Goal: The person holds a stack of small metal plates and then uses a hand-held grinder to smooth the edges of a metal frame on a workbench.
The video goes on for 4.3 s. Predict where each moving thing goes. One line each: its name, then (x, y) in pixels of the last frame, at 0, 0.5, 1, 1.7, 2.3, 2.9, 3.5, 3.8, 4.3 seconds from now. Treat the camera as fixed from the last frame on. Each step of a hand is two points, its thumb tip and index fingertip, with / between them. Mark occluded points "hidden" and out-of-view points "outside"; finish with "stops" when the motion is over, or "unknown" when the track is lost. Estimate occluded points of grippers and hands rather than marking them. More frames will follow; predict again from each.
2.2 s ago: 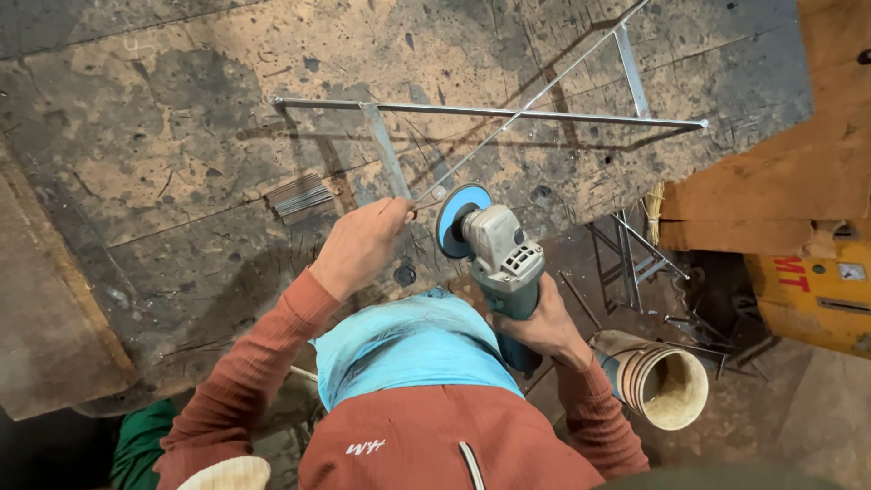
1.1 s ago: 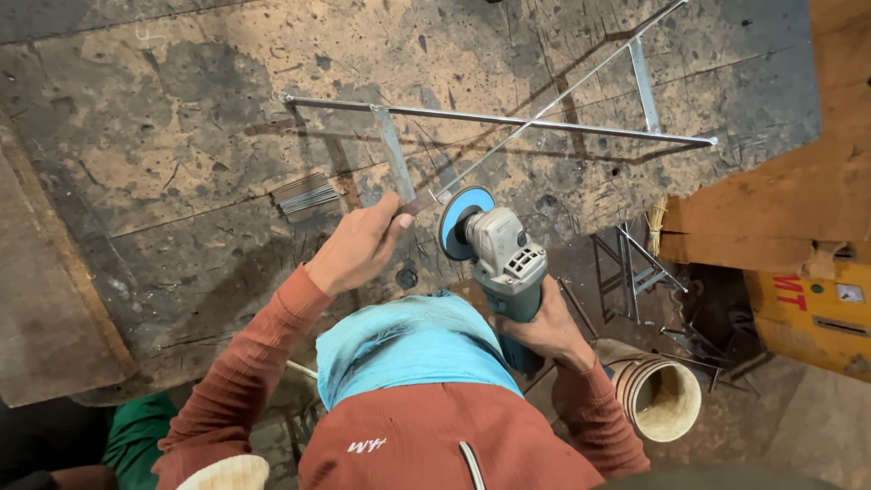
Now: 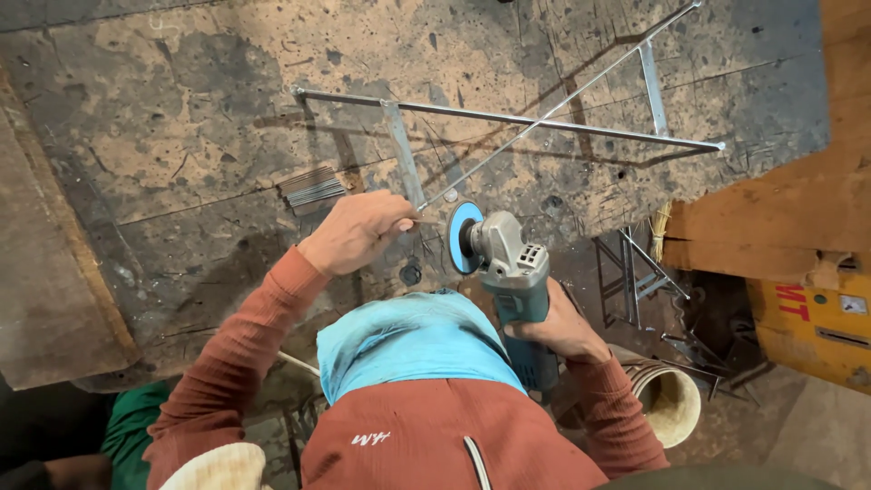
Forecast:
small flat metal plate: (425, 220) (421, 223) (387, 216) (267, 177) (260, 174) (252, 172) stops
small flat metal plate: hidden hidden hidden hidden hidden (373, 197) (425, 207) stops
left hand: (410, 223)/(408, 220) (406, 228)/(409, 216) (388, 206)/(403, 202) (298, 162)/(290, 159) (303, 177)/(297, 168) (373, 200)/(374, 190) (411, 222)/(409, 216) (408, 216)/(410, 209) (410, 222)/(412, 208)
right hand: (510, 332)/(504, 287) (517, 334)/(505, 282) (515, 327)/(513, 301) (514, 320)/(521, 288) (513, 317)/(521, 288) (499, 316)/(524, 276) (493, 314)/(500, 276) (498, 316)/(506, 276) (494, 321)/(499, 275)

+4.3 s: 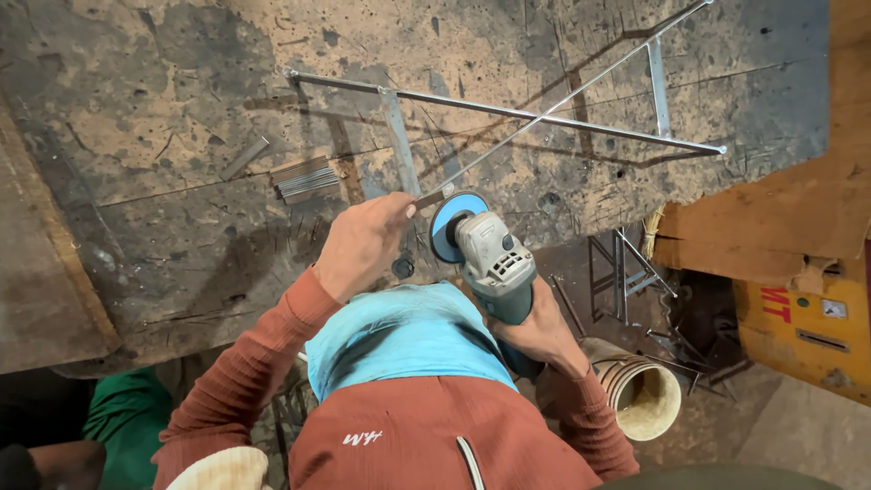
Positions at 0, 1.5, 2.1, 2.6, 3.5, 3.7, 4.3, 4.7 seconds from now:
angle grinder with blue disc: (497, 271) (501, 265) (502, 262) (508, 266) (511, 260) (514, 259) (515, 263) (522, 275)
small flat metal plate: (425, 200) (416, 211) (416, 206) (416, 205) (421, 202) (426, 208) (434, 221) (427, 213)
left hand: (408, 216)/(410, 203) (406, 218)/(407, 207) (399, 213)/(403, 205) (398, 211)/(403, 201) (396, 206)/(411, 194) (401, 209)/(415, 201) (419, 221)/(424, 216) (415, 225)/(414, 215)
right hand: (488, 319)/(496, 273) (490, 320)/(499, 277) (493, 325)/(491, 293) (502, 331)/(495, 290) (502, 322)/(502, 272) (508, 323)/(502, 270) (515, 325)/(504, 278) (509, 334)/(511, 295)

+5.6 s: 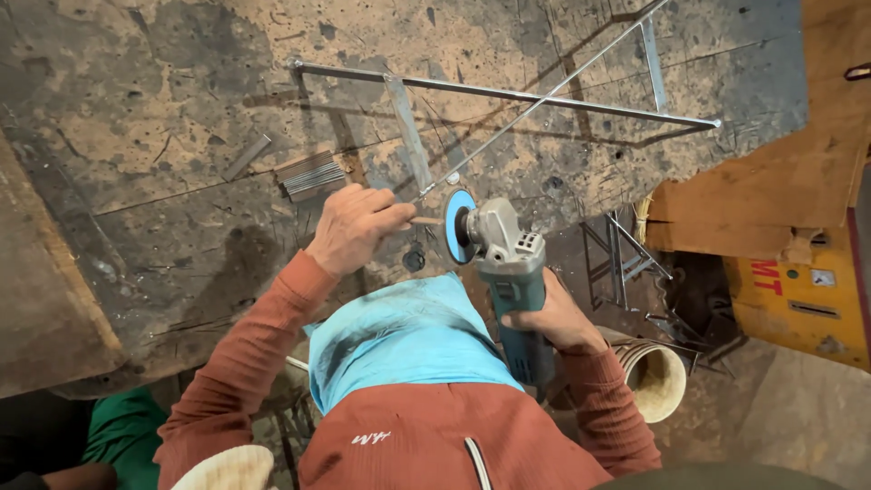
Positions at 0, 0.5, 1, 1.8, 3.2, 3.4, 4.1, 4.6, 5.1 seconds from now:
angle grinder with blue disc: (510, 257) (516, 266) (525, 265) (531, 260) (528, 264) (528, 266) (513, 264) (492, 260) (502, 264)
small flat metal plate: (423, 220) (389, 198) (369, 217) (356, 205) hidden hidden (236, 158) stops
small flat metal plate: hidden hidden hidden hidden hidden hidden (361, 171) (409, 209) (407, 203)
left hand: (408, 224)/(407, 213) (385, 217)/(395, 172) (363, 208)/(388, 224) (369, 210)/(366, 190) (312, 158)/(304, 155) (309, 153)/(301, 148) (358, 186)/(357, 175) (397, 227)/(400, 215) (375, 228)/(391, 211)
right hand: (508, 322)/(496, 284) (508, 328)/(499, 287) (512, 325)/(512, 283) (518, 318)/(515, 280) (510, 318)/(513, 288) (508, 319)/(512, 290) (498, 316)/(518, 278) (479, 316)/(482, 279) (490, 320)/(505, 263)

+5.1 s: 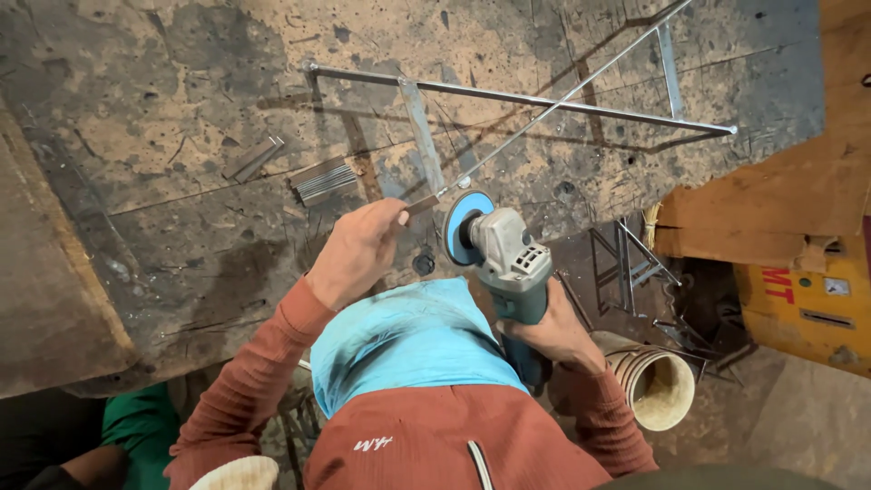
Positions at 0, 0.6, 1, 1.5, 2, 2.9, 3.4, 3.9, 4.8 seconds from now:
small flat metal plate: (419, 206) (421, 212) (423, 217) (418, 213) (419, 220) (422, 224) stops
left hand: (387, 230)/(403, 213) (393, 230)/(404, 215) (401, 235)/(409, 220) (411, 228)/(400, 222) (410, 233)/(400, 226) (405, 239)/(397, 231) (405, 226)/(399, 230) (407, 228)/(394, 243) (396, 242)/(413, 227)
right hand: (501, 324)/(516, 267) (507, 331)/(513, 283) (500, 332)/(500, 278) (502, 334)/(509, 280) (506, 330)/(513, 281) (502, 336)/(504, 276) (502, 336)/(501, 283) (503, 338)/(498, 283) (514, 342)/(505, 286)

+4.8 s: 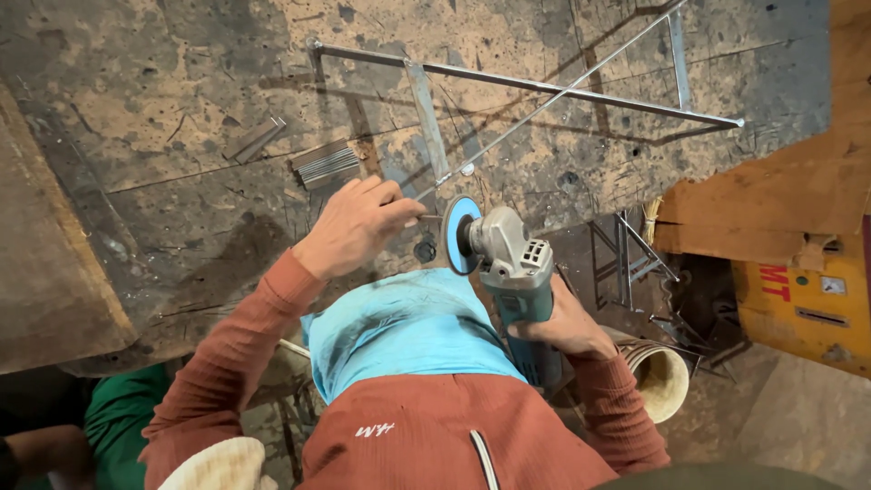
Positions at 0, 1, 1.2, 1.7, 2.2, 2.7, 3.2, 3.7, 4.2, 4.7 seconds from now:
angle grinder with blue disc: (516, 268) (515, 272) (515, 272) (528, 271) (533, 270) (534, 267) (535, 267) (536, 269) (535, 271) (527, 271)
small flat metal plate: (427, 216) (428, 212) (417, 209) (399, 197) (369, 203) (358, 203) (364, 203) (244, 125) (241, 132) (241, 132)
left hand: (401, 227)/(418, 212) (400, 220)/(419, 209) (406, 214)/(418, 210) (391, 209)/(409, 184) (380, 203)/(395, 187) (379, 199)/(384, 174) (381, 201)/(376, 186) (249, 122)/(256, 111) (327, 150)/(321, 144) (367, 184)/(367, 175)
right hand: (517, 331)/(509, 275) (510, 333)/(511, 273) (510, 333)/(509, 276) (518, 329)/(523, 287) (520, 329)/(518, 291) (521, 324)/(524, 286) (520, 325)/(524, 287) (520, 324)/(531, 287) (517, 325)/(528, 288) (510, 323)/(523, 281)

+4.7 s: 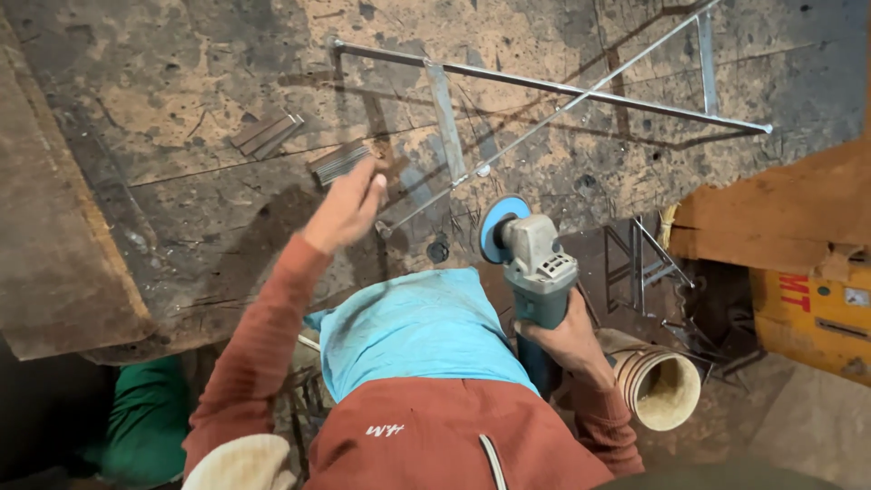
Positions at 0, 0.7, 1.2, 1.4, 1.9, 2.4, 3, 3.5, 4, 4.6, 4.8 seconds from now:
angle grinder with blue disc: (540, 274) (523, 275) (529, 278) (531, 278) (530, 279) (529, 275) (528, 279) (524, 280) (520, 283) (529, 280) (522, 279)
small flat metal plate: (378, 166) (436, 216) (441, 214) (443, 217) (431, 209) (438, 220) (435, 222) (434, 217) (433, 213) (438, 225) (433, 216)
left hand: (381, 183)/(381, 174) (423, 229)/(425, 219) (420, 225)/(425, 215) (417, 231)/(432, 215) (420, 225)/(416, 212) (427, 232)/(422, 222) (421, 231)/(413, 231) (420, 226)/(413, 234) (423, 226)/(415, 235) (425, 236)/(419, 231) (417, 226)/(412, 227)
right hand: (521, 326)/(535, 284) (509, 327)/(511, 280) (516, 336)/(515, 286) (520, 338)/(516, 279) (517, 338)/(520, 286) (518, 333)/(522, 282) (518, 338)/(525, 273) (512, 330)/(525, 281) (510, 333)/(520, 278) (520, 344)/(517, 279) (516, 341)/(513, 287)

